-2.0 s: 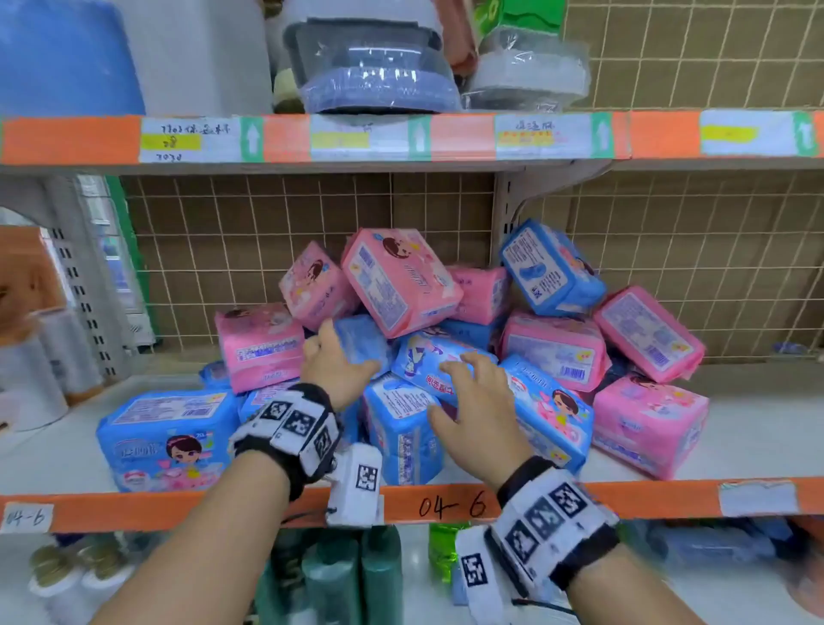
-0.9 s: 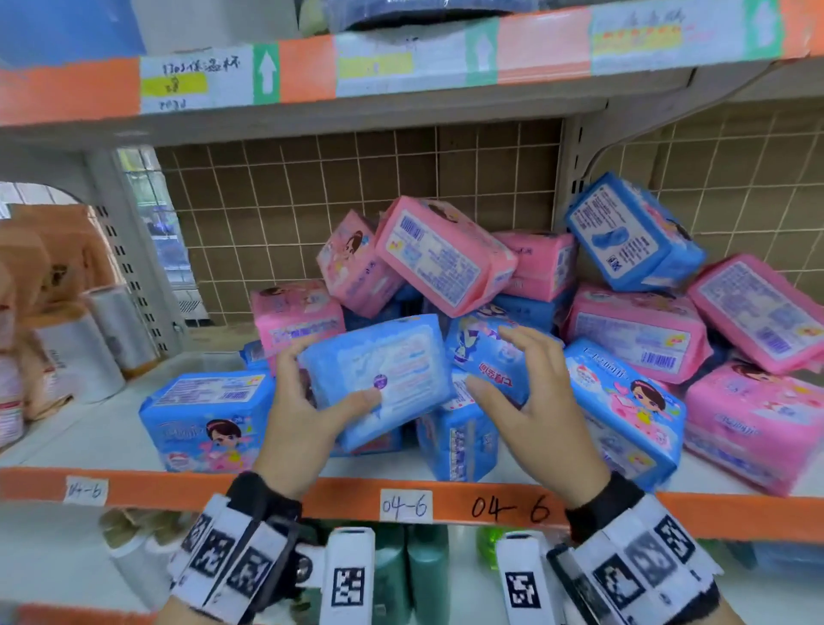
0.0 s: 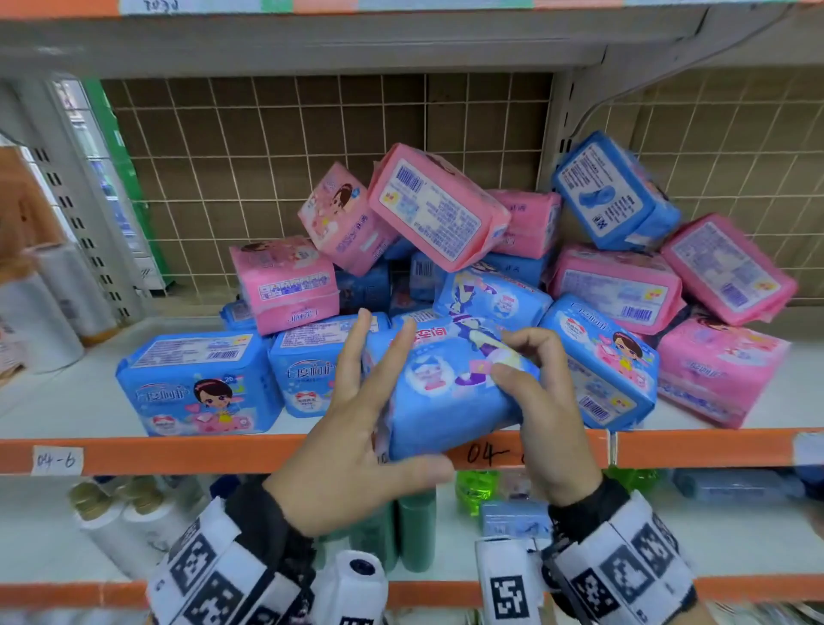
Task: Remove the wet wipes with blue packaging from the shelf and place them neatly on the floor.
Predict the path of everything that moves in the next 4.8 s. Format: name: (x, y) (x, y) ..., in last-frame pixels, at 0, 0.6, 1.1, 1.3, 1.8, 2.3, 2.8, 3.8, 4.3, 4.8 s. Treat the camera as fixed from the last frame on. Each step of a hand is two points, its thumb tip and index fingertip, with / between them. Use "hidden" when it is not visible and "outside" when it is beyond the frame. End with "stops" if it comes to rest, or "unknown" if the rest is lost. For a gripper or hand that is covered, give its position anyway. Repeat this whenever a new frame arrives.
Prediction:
blue wipes pack with red lettering: (451, 384) (404, 352) (427, 321) (423, 322) (423, 320) (429, 324) (426, 312) (367, 387) outside outside
blue wipes pack with red lettering: (493, 300) (493, 300) (494, 304) (494, 295) (511, 298) (531, 309) (511, 318) (509, 415) outside outside
left hand: (460, 468)/(417, 324) (403, 343)/(372, 297) (440, 339)/(405, 293) (434, 340)/(398, 297) (438, 339)/(397, 296) (457, 346)/(403, 298) (455, 350)/(413, 299) (394, 458)/(366, 374) outside outside
right hand: (498, 378)/(502, 355) (462, 371)/(465, 335) (482, 346)/(509, 270) (504, 328)/(512, 270) (491, 307)/(519, 243) (525, 347)/(561, 252) (527, 350)/(527, 271) (541, 472)/(503, 369) outside outside

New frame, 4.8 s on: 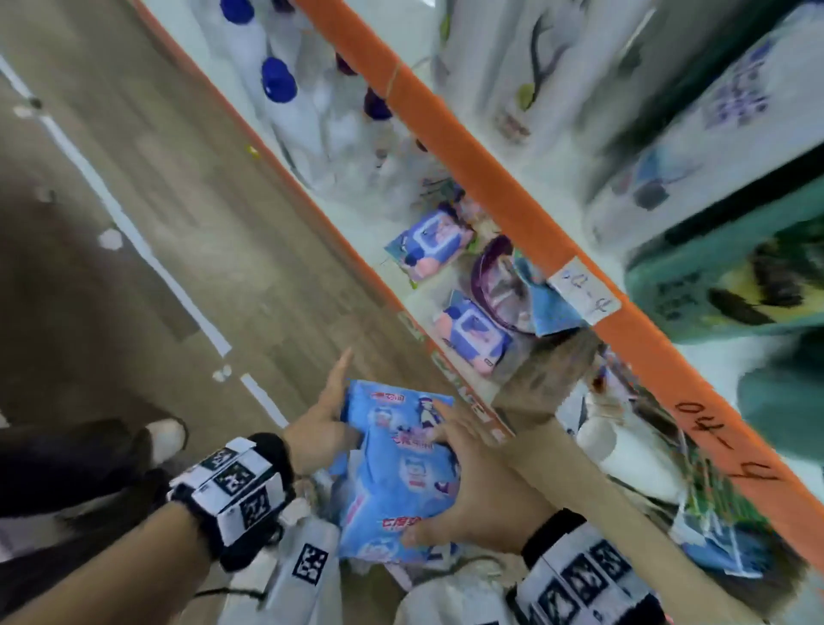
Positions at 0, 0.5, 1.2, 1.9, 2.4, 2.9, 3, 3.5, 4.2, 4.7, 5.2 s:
blue wipes pack with red lettering: (390, 406) (395, 382) (375, 363) (375, 357) (371, 364) (365, 374) (365, 374) hidden hidden hidden hidden
blue wipes pack with red lettering: (399, 490) (392, 414) (397, 342) (396, 342) (396, 342) (390, 359) (390, 359) hidden hidden hidden hidden
left hand: (356, 435)/(355, 353) (375, 390)/(380, 377) (374, 363)/(366, 378) (368, 356)/(366, 357) unknown
right hand: (395, 542)/(419, 456) (387, 438)/(402, 401) (370, 376)/(399, 352) (384, 387)/(395, 352) (391, 385)/(396, 353) (410, 425)/(416, 411) (416, 449)/(422, 435) unknown

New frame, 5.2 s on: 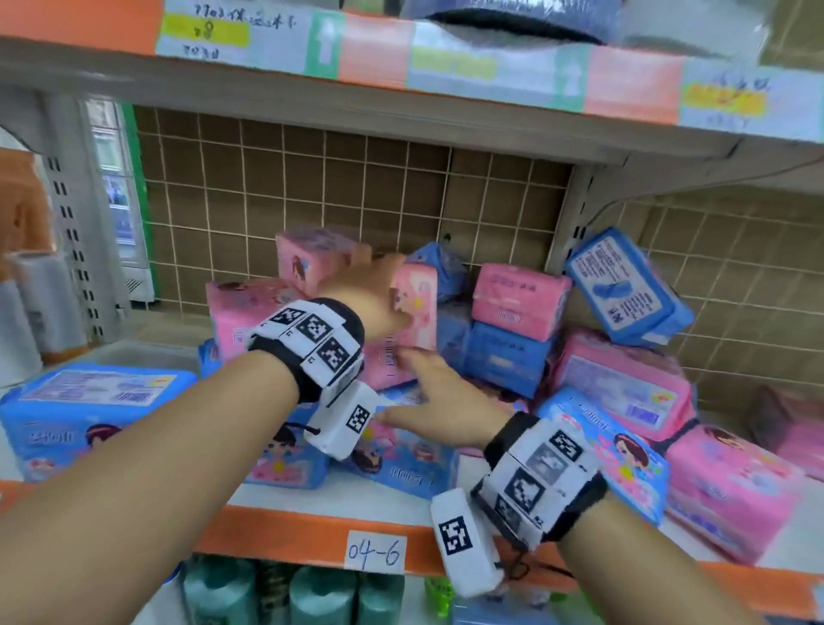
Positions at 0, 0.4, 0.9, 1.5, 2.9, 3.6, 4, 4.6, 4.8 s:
blue wipes pack with red lettering: (439, 268) (411, 279) (404, 260) (409, 307) (367, 351) (364, 352) (371, 361) (358, 404) (294, 559)
blue wipes pack with red lettering: hidden hidden hidden hidden hidden (463, 376) (463, 382) (468, 382) (406, 470)
blue pack with cartoon girl: (402, 451) (421, 446) stops
pink pack with cartoon girl: (402, 320) (357, 327) (349, 339) (323, 321) stops
left hand: (414, 316)/(402, 257) (339, 324)/(294, 273) (330, 342)/(265, 306) (406, 349)/(385, 266) (380, 379)/(325, 327) (379, 382)/(330, 341) (374, 369)/(331, 295) (364, 471)/(330, 370) outside/(271, 506)
right hand: (375, 413)/(388, 349) (414, 276)/(417, 223) (407, 286)/(427, 240) (416, 312)/(420, 287) (422, 317)/(423, 295) (458, 393)/(494, 368) (459, 391)/(489, 356) (470, 441)/(508, 353) (417, 554)/(445, 429)

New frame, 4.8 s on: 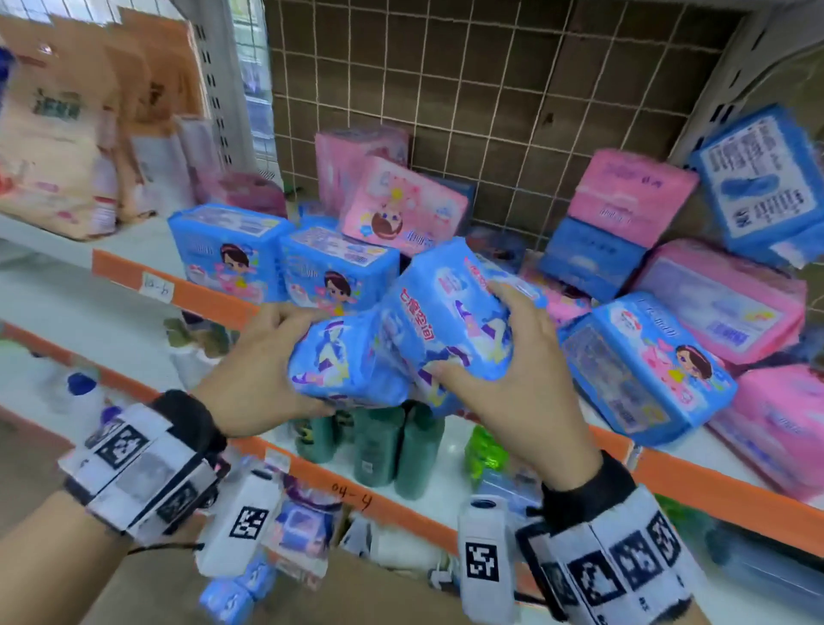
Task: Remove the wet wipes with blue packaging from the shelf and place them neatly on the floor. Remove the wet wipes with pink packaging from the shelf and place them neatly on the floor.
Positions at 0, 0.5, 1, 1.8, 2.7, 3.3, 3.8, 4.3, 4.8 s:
blue wipes pack with red lettering: (345, 361) (148, 594) outside outside outside (262, 624) (240, 617) hidden hidden
blue wipes pack with red lettering: (444, 320) (208, 522) outside (286, 596) (280, 590) (280, 589) (258, 589) hidden hidden
left hand: (334, 418)/(334, 322) (126, 613)/(154, 544) outside outside/(265, 607) (257, 620)/outside (258, 624)/outside outside (272, 498)/(283, 484) (539, 344)/(547, 293)
right hand: (432, 368)/(479, 281) (189, 560)/(220, 495) outside/(280, 600) (287, 620)/(298, 588) (285, 607)/(297, 592) (287, 609)/(301, 590) outside (313, 491)/(316, 485) (615, 377)/(622, 360)

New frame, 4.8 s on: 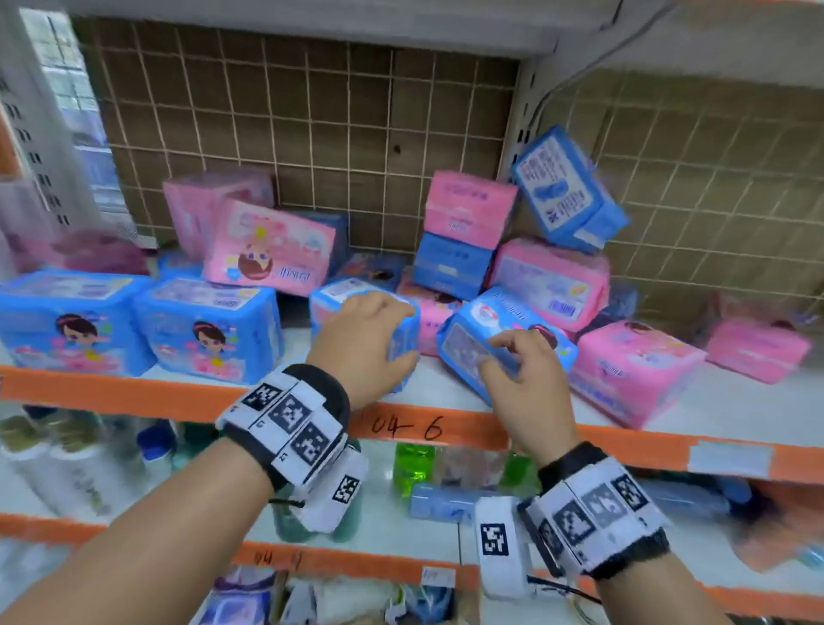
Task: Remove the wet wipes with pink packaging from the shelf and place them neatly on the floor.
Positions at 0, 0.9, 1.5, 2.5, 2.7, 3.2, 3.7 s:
blue wipes pack with red lettering: (618, 303) (618, 303) (598, 309) (694, 281) (696, 282) (586, 319) (436, 490)
left hand: (417, 347)/(416, 300) (568, 372)/(545, 316) (536, 383)/(523, 319) (557, 379)/(524, 320) (568, 346)/(522, 309) (602, 337)/(578, 296) (435, 528)/(385, 456)
right hand: (484, 362)/(487, 346) (617, 333)/(619, 328) (602, 302)/(601, 290) (704, 270)/(721, 265) (710, 289)/(740, 275) (624, 324)/(640, 292) (460, 529)/(440, 437)

